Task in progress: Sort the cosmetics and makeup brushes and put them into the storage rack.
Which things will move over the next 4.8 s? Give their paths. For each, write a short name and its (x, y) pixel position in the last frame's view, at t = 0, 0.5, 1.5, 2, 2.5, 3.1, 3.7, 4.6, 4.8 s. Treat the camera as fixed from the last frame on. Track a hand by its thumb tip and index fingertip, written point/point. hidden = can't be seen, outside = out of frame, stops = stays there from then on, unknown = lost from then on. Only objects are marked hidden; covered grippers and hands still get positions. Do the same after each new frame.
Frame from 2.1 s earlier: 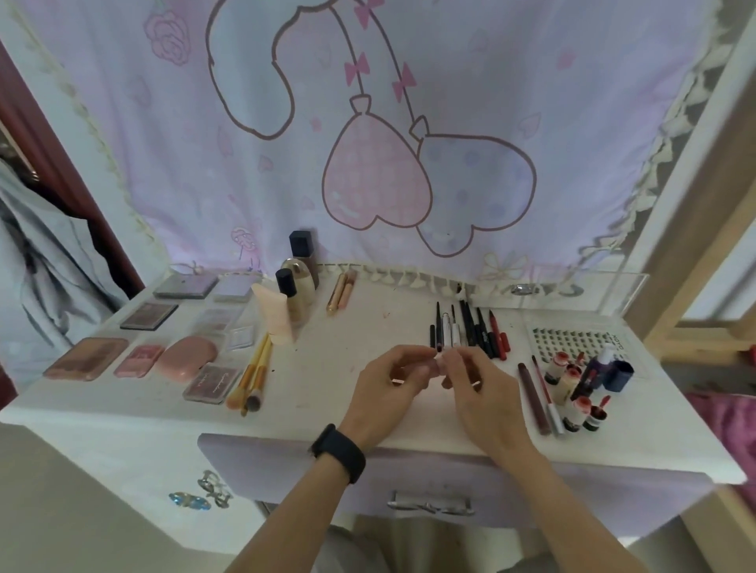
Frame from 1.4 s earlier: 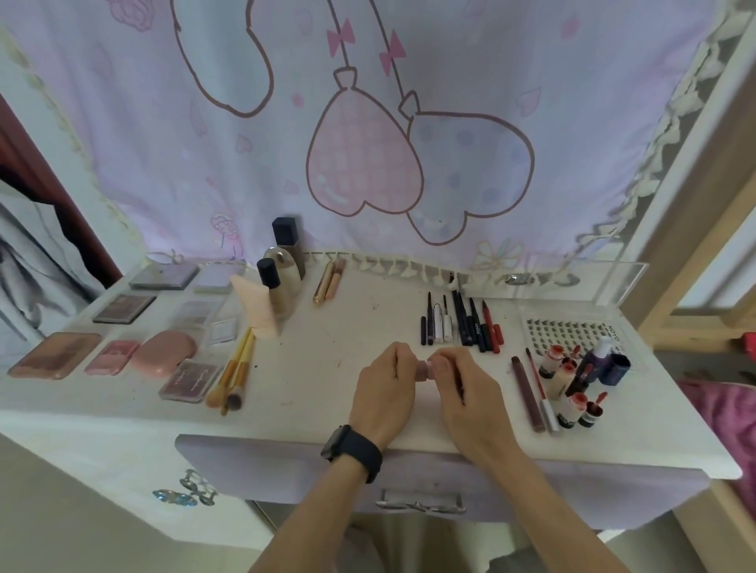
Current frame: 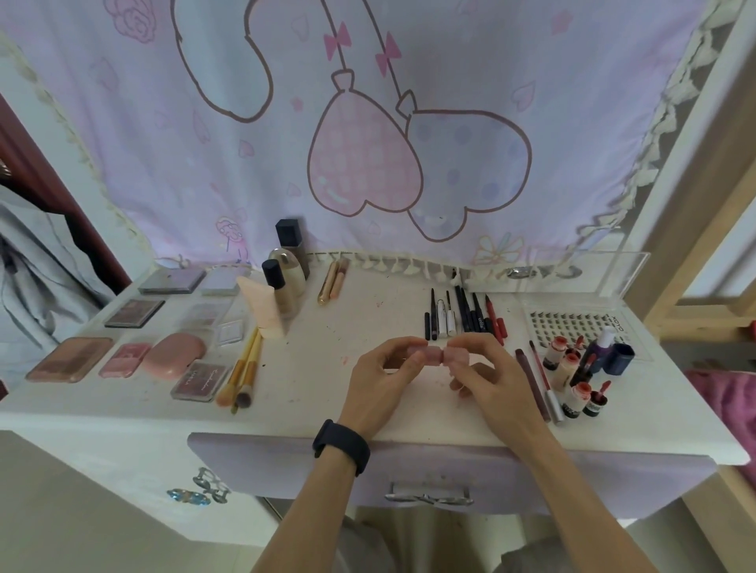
pink lip gloss bottle: (430, 356) (425, 353) (428, 352) (425, 352) (425, 353) (415, 352) (403, 329) (625, 330) (668, 324)
pink lip gloss applicator cap: (454, 356) (448, 353) (454, 352) (454, 350) (456, 353) (455, 355) (470, 340) (742, 400) (736, 391)
left hand: (420, 351)/(424, 341) (417, 349)/(420, 340) (416, 350)/(420, 342) (411, 343)/(423, 344) (407, 334)/(422, 349) (396, 333)/(418, 349) (398, 330)/(396, 331) (599, 337)/(615, 330) (657, 336)/(643, 322)
right hand: (448, 353)/(449, 343) (451, 343)/(446, 339) (452, 348)/(445, 343) (458, 354)/(449, 339) (459, 350)/(452, 340) (456, 355)/(448, 344) (468, 342)/(473, 335) (751, 414)/(720, 407) (739, 397)/(731, 399)

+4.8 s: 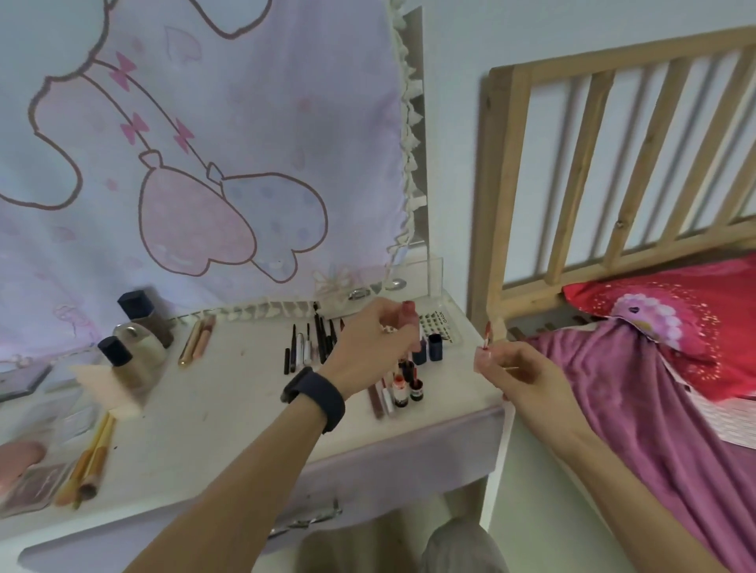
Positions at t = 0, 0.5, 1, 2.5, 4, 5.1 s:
pink lip gloss bottle: (408, 317) (432, 351) (431, 363) (422, 361) stops
pink lip gloss applicator cap: (486, 351) (456, 357) (446, 360) (439, 361) stops
slim peach lip gloss tube: (201, 344) (201, 344) (201, 344) (201, 344) (236, 352) (265, 408)
lip gloss wand with mauve cap: (209, 323) (209, 323) (209, 323) (209, 323) (257, 334) (291, 399)
left hand: (418, 326)/(413, 316) (438, 351)/(423, 350) (427, 354)/(415, 352) (236, 403)/(240, 388) (225, 357)/(225, 358) (254, 391)/(263, 421)
right hand: (481, 355)/(483, 358) (451, 358)/(455, 356) (448, 359)/(442, 353) (286, 415)/(277, 399) (271, 400)/(282, 377) (275, 381)/(285, 410)

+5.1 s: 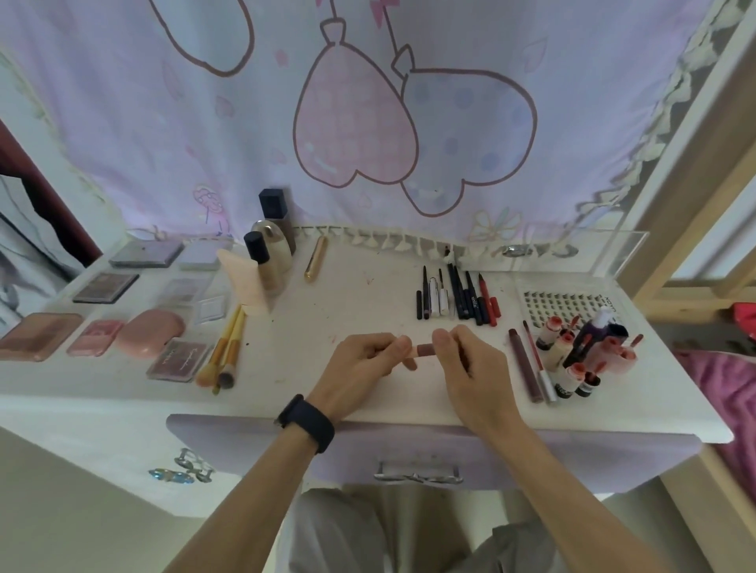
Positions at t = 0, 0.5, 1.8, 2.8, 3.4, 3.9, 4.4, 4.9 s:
slim peach lip gloss tube: (408, 352) (385, 334) (390, 334) (384, 329) (384, 328) (375, 316) (372, 291) (382, 280)
lip gloss wand with mauve cap: (430, 350) (424, 335) (441, 334) (449, 330) (449, 331) (457, 323) (450, 313) (423, 287)
left hand: (409, 333)/(412, 367) (391, 330)/(397, 327) (382, 328)/(387, 331) (372, 320)/(377, 333) (373, 321)/(377, 333) (362, 315)/(378, 309) (362, 286)/(379, 300) (387, 273)/(380, 282)
right hand: (439, 330)/(436, 363) (435, 328)/(434, 325) (448, 336)/(442, 322) (465, 330)/(454, 322) (462, 331)/(452, 325) (464, 331)/(469, 328) (451, 332)/(450, 317) (417, 287)/(419, 295)

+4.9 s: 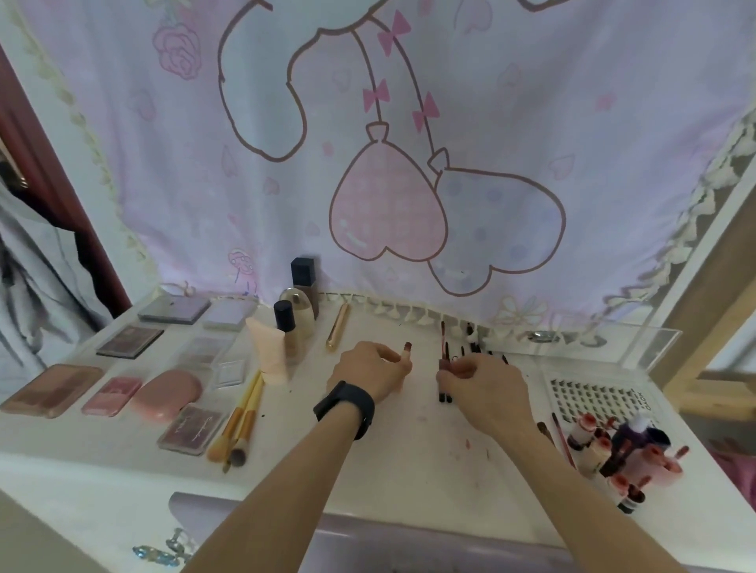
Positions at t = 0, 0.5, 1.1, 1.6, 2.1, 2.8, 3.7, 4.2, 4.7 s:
slim peach lip gloss tube: (405, 357) (404, 373) (409, 374) (412, 361) (425, 364) (425, 383) stops
lip gloss wand with mauve cap: (445, 365) (425, 370) stops
gold mascara tube: (338, 326) (338, 326) (338, 326) (338, 326) (338, 326) (338, 326) (397, 386) (443, 448) (440, 460)
mascara wand with gold cap: hidden hidden hidden hidden hidden hidden (418, 373) (487, 459) (483, 477)
left hand: (410, 351)/(403, 359) (411, 358)/(397, 366) (415, 358)/(405, 370) (427, 374)/(422, 361) (437, 374)/(432, 367) (377, 355)/(377, 341) (377, 398)/(379, 389) (436, 436)/(450, 439) (422, 421)/(412, 454)
right hand: (442, 369)/(444, 378) (428, 373)/(440, 377) (416, 361)/(440, 388) (461, 461)/(464, 439) (462, 461)/(463, 446) (460, 462)/(465, 442) (460, 450)/(468, 432) (485, 433)/(480, 473) (471, 446)/(482, 486)

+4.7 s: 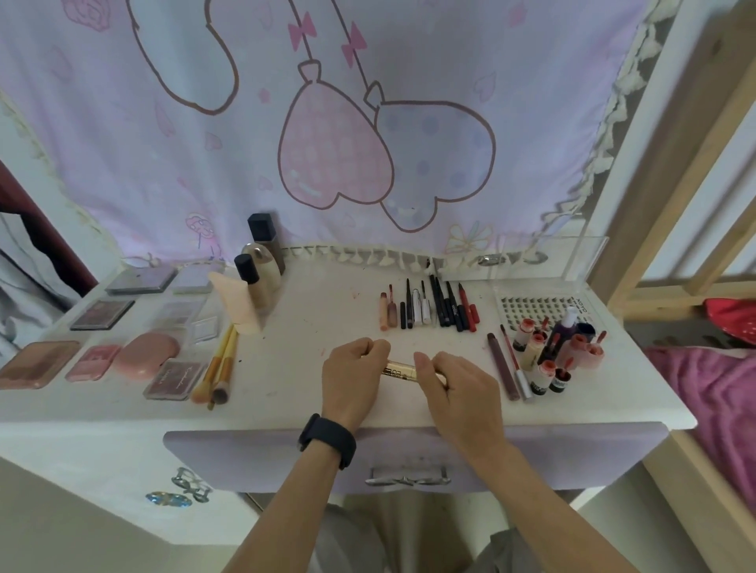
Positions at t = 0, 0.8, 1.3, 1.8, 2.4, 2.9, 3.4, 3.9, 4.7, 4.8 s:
gold mascara tube: (398, 371) (386, 356) (384, 355) (384, 356) (381, 354) (375, 352) (375, 353) (373, 353) (364, 347) (363, 338)
mascara wand with gold cap: (435, 378) (426, 356) (431, 357) (431, 357) (428, 353) (441, 349) (446, 351) (447, 353) (435, 357) (441, 359)
left hand: (382, 343)/(374, 369) (391, 346)/(392, 354) (388, 346)/(389, 354) (387, 348)/(389, 354) (380, 344)/(383, 357) (372, 338)/(369, 359) (376, 338)/(369, 358) (371, 340)/(362, 359) (356, 330)/(348, 348) (357, 317)/(349, 338)
right hand: (421, 353)/(434, 385) (435, 345)/(427, 362) (430, 359)/(428, 350) (429, 365)/(433, 341) (432, 345)/(426, 346) (454, 342)/(438, 337) (458, 347)/(445, 341) (461, 350)/(448, 343) (448, 354)/(440, 349) (455, 351)/(443, 357)

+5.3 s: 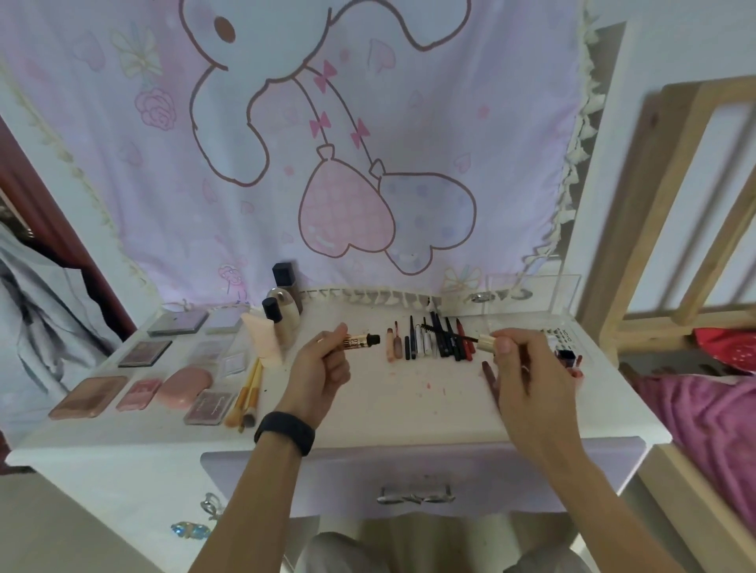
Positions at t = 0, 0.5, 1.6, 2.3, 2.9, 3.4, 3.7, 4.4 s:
gold mascara tube: (356, 343) (409, 370) (457, 390) (464, 389) (465, 390) (464, 391) (464, 392) (453, 394)
mascara wand with gold cap: (486, 343) (475, 386) (471, 402) (477, 402) (477, 402) (478, 402) (476, 402) (469, 405)
left hand: (346, 329)/(330, 349) (406, 374)/(424, 376) (468, 389)/(454, 408) (471, 391)/(459, 404) (470, 397)/(461, 407) (464, 398)/(460, 410) (463, 401)/(457, 405) (316, 399)/(313, 377)
right hand: (508, 335)/(493, 339) (481, 396)/(475, 390) (465, 424)/(473, 400) (472, 429)/(478, 402) (476, 430)/(480, 406) (482, 425)/(482, 403) (482, 426)/(483, 403) (398, 420)/(390, 399)

